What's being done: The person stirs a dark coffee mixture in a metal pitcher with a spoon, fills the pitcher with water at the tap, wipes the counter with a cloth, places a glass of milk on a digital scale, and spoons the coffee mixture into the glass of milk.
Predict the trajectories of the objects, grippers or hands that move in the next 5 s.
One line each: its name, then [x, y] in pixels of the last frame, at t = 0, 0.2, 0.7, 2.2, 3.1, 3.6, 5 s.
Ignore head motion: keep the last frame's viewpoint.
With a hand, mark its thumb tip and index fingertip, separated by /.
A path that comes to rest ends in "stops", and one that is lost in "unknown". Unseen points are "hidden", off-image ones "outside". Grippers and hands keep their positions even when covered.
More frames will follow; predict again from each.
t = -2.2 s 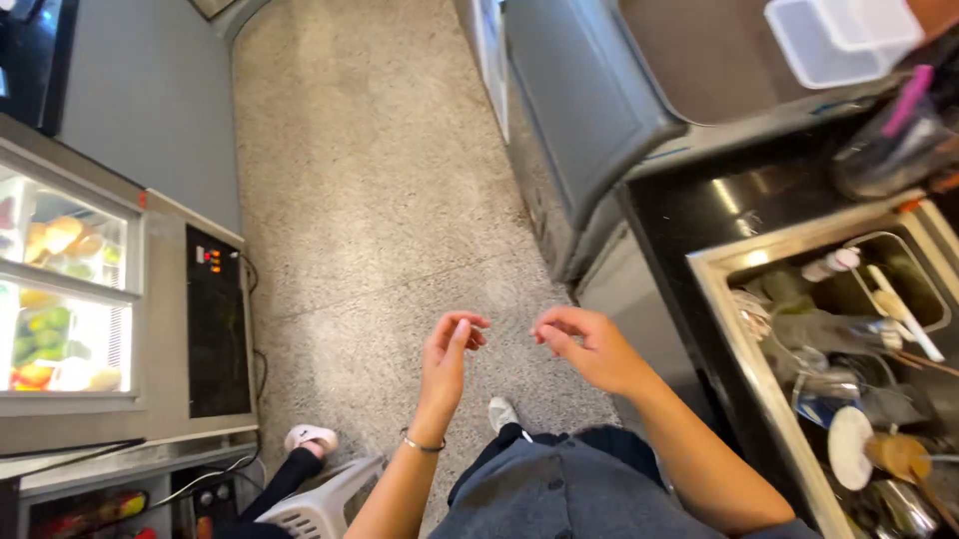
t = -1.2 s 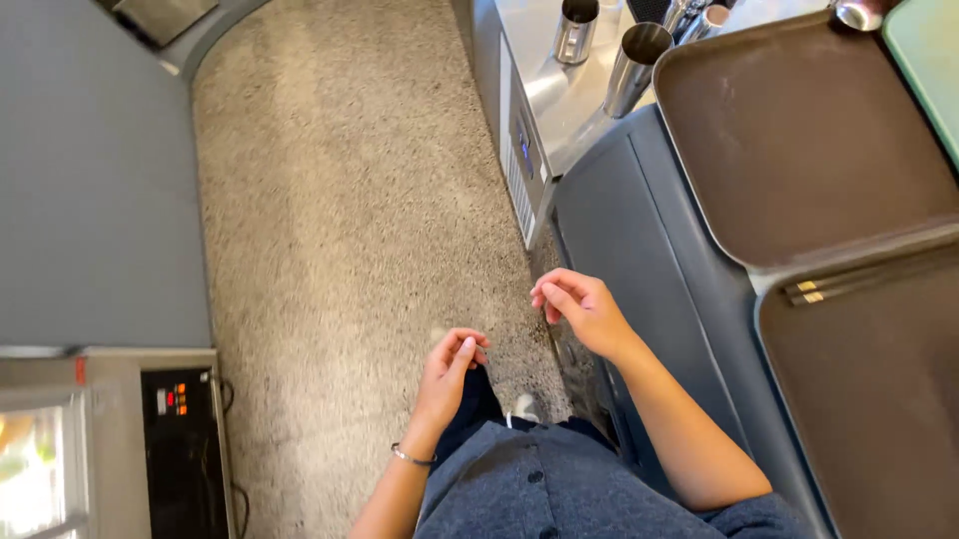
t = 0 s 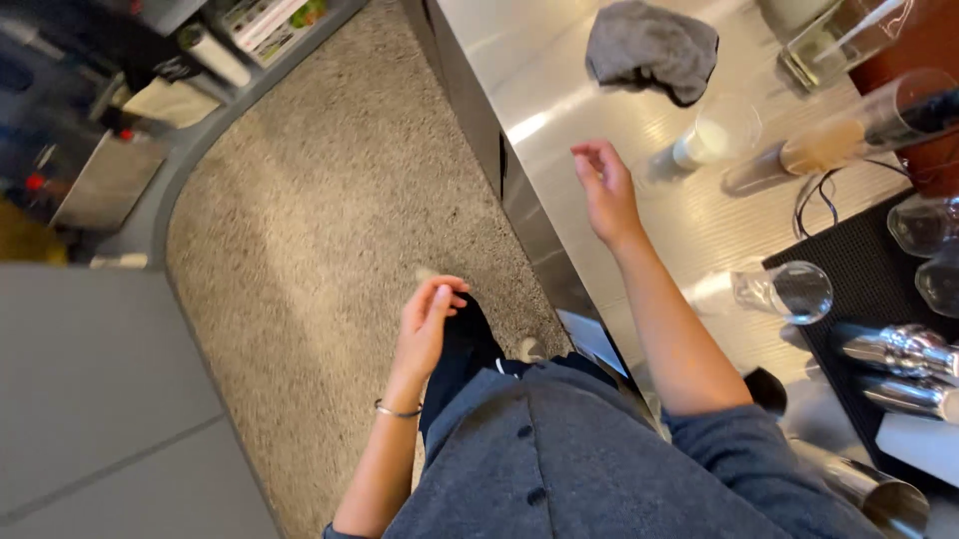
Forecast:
grey cloth: [652, 49] [652, 49] [599, 31] [504, 6] outside stops
left hand: [446, 288]/[462, 285] [384, 178]/[402, 181] outside outside [426, 187]/[428, 197] [617, 349]/[631, 366] [698, 171]/[707, 98]
right hand: [577, 156]/[574, 149] [567, 67]/[575, 59] [535, 25]/outside outside [413, 203]/[426, 207] [540, 341]/[549, 337] [747, 427]/[771, 434]

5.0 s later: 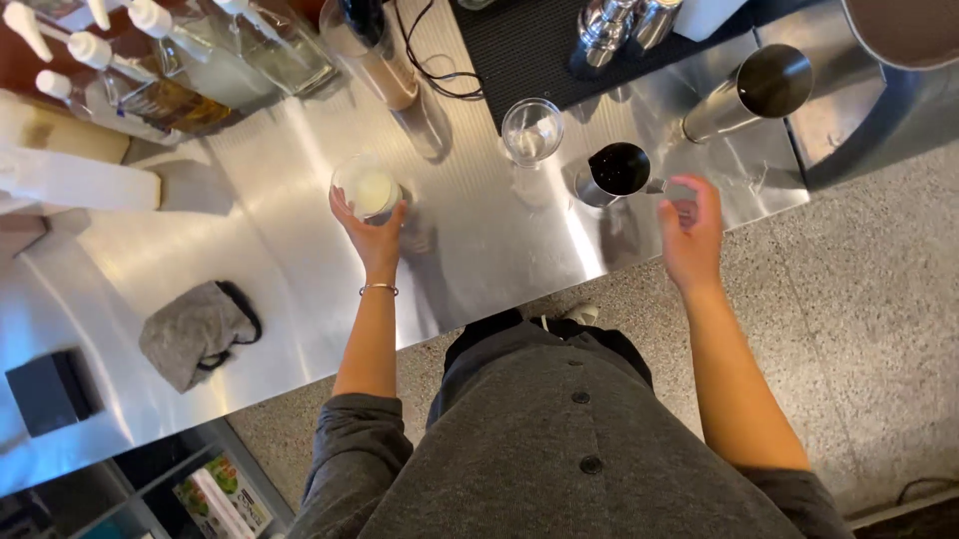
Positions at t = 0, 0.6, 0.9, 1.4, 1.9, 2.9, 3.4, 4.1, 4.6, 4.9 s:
clear glass of milk: [369, 192] [520, 210] [558, 209] [592, 215] stops
left hand: [405, 200]/[336, 184] [537, 238]/[510, 190] [562, 239]/[522, 185] [750, 252]/[754, 256] outside outside outside outside outside outside
right hand: [663, 205]/[672, 185] [669, 240]/[684, 219] [689, 258]/[694, 239] [923, 241]/[912, 229] outside outside outside outside outside outside

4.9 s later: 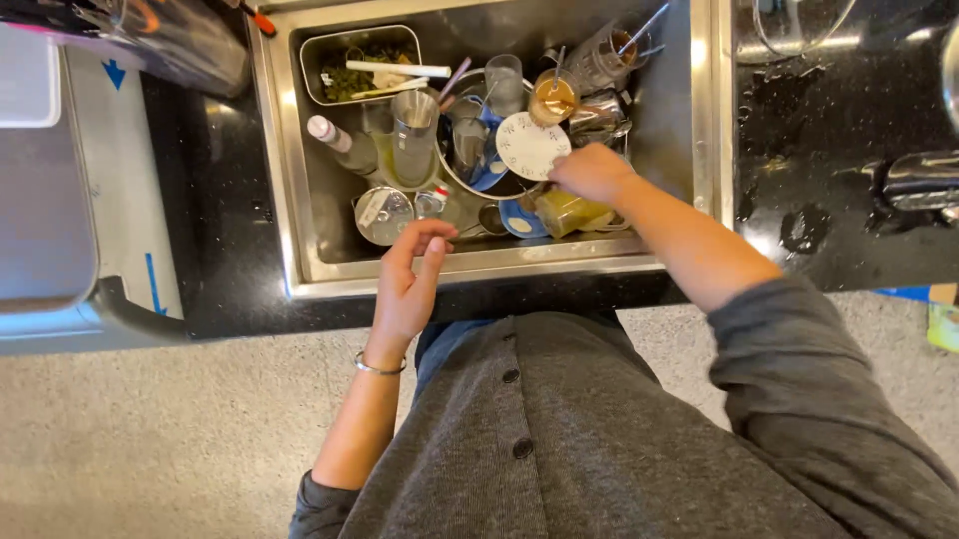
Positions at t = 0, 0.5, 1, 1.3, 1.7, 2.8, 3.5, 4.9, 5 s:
long black spoon: hidden [637, 130] [598, 168] [513, 154] [86, 463] outside outside outside outside
left hand: [443, 240]/[450, 230] [528, 247]/[524, 230] [464, 294]/[460, 278] [316, 410]/[319, 389] outside/[141, 538] outside outside outside outside
right hand: [566, 194]/[564, 187] [643, 149]/[639, 152] [648, 138]/[647, 137] [557, 190]/[553, 174] [73, 494]/[87, 456] outside outside outside outside

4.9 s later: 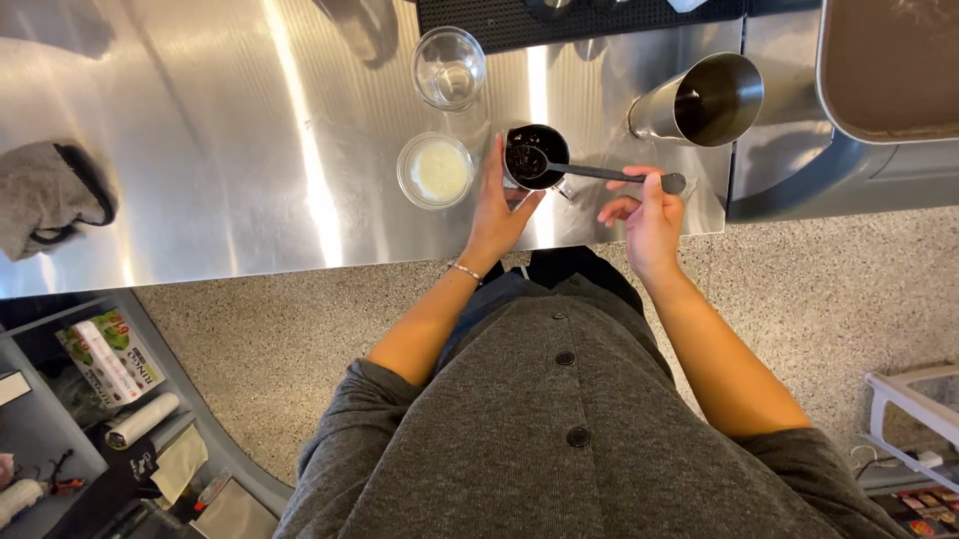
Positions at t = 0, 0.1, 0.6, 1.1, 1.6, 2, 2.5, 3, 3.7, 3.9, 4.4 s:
long black spoon: [595, 172] [595, 173] [571, 184] [565, 200] stops
black digital scale: hidden hidden hidden hidden hidden hidden outside outside [5, 222] [189, 199] [313, 166]
left hand: [541, 193]/[493, 134] [540, 193]/[493, 135] [539, 205]/[481, 153] [542, 224]/[482, 187] [396, 316]/[400, 299] [126, 397]/[128, 388] outside outside [35, 230]/[54, 216] [196, 204]/[211, 186] [309, 182]/[297, 154]
right hand: [657, 177]/[629, 173] [662, 176]/[633, 172] [600, 210]/[595, 201] [567, 251]/[566, 196] [352, 399]/[332, 384] [118, 472]/[93, 461] outside outside [128, 248]/[151, 222] [376, 215]/[412, 206] [413, 165]/[468, 145]

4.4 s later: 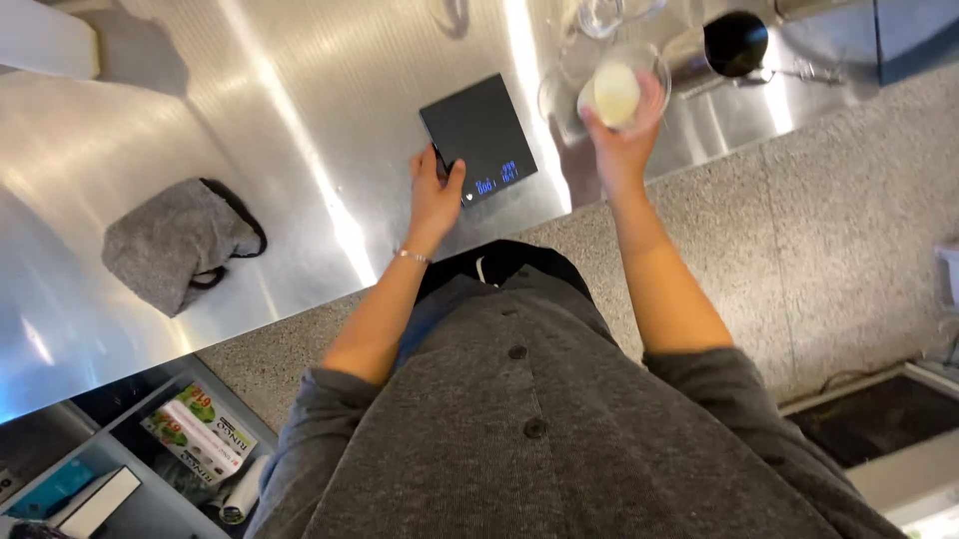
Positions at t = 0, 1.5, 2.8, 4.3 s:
clear glass of milk: [622, 91] [493, 140] stops
metal pitcher with handle: [722, 48] [722, 48] [713, 87] [695, 140]
long black spoon: [799, 82] [799, 82] [808, 78] [750, 163]
left hand: [460, 163]/[440, 140] [571, 230]/[577, 228] [711, 123]/[685, 56] [684, 180]/[667, 96]
right hand: [585, 110]/[638, 74] [740, 166]/[760, 154] [819, 96]/[810, 86] [788, 194]/[769, 186]

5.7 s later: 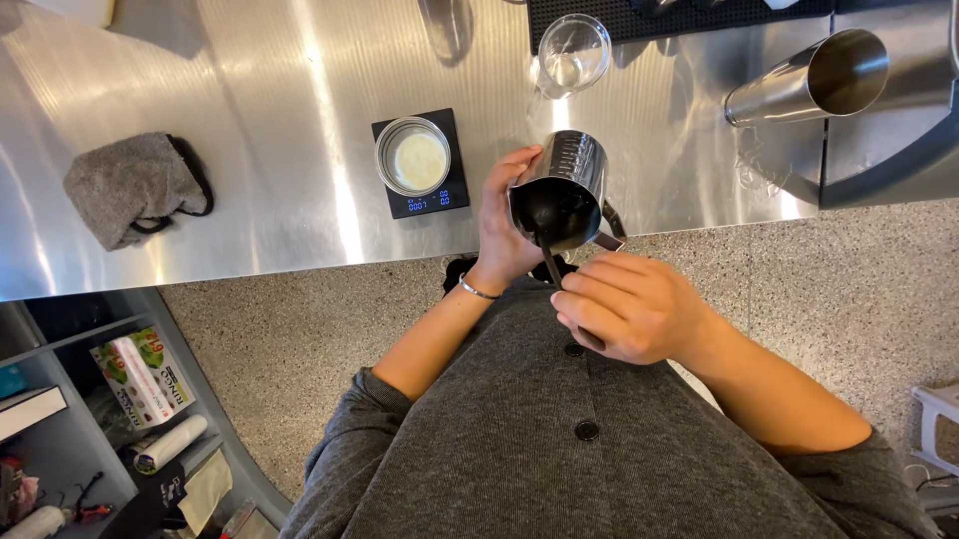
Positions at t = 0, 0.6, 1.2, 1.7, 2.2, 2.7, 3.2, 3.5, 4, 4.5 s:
metal pitcher with handle: [562, 192] [562, 200] [575, 205] [569, 202] [550, 202] [412, 193] [305, 196] [316, 200] [322, 214] [328, 213]
long black spoon: [556, 275] [546, 288] [553, 287] [650, 215] [658, 192] [580, 128] [519, 123] [479, 157] [462, 165] [478, 146]
left hand: [576, 215]/[524, 164] [576, 228]/[524, 171] [586, 229]/[537, 174] [571, 242]/[554, 161] [566, 239]/[528, 161] [451, 223]/[366, 155] [348, 219]/[251, 176] [358, 232]/[280, 183] [365, 238]/[286, 201] [370, 235]/[287, 197]
right hand: [563, 309]/[561, 294] [549, 332]/[549, 315] [555, 341]/[558, 324] [723, 214]/[699, 220] [750, 177]/[722, 188] [692, 75]/[654, 114] [600, 102]/[583, 117] [522, 148]/[514, 151] [493, 156]/[491, 160] [508, 134]/[504, 141]

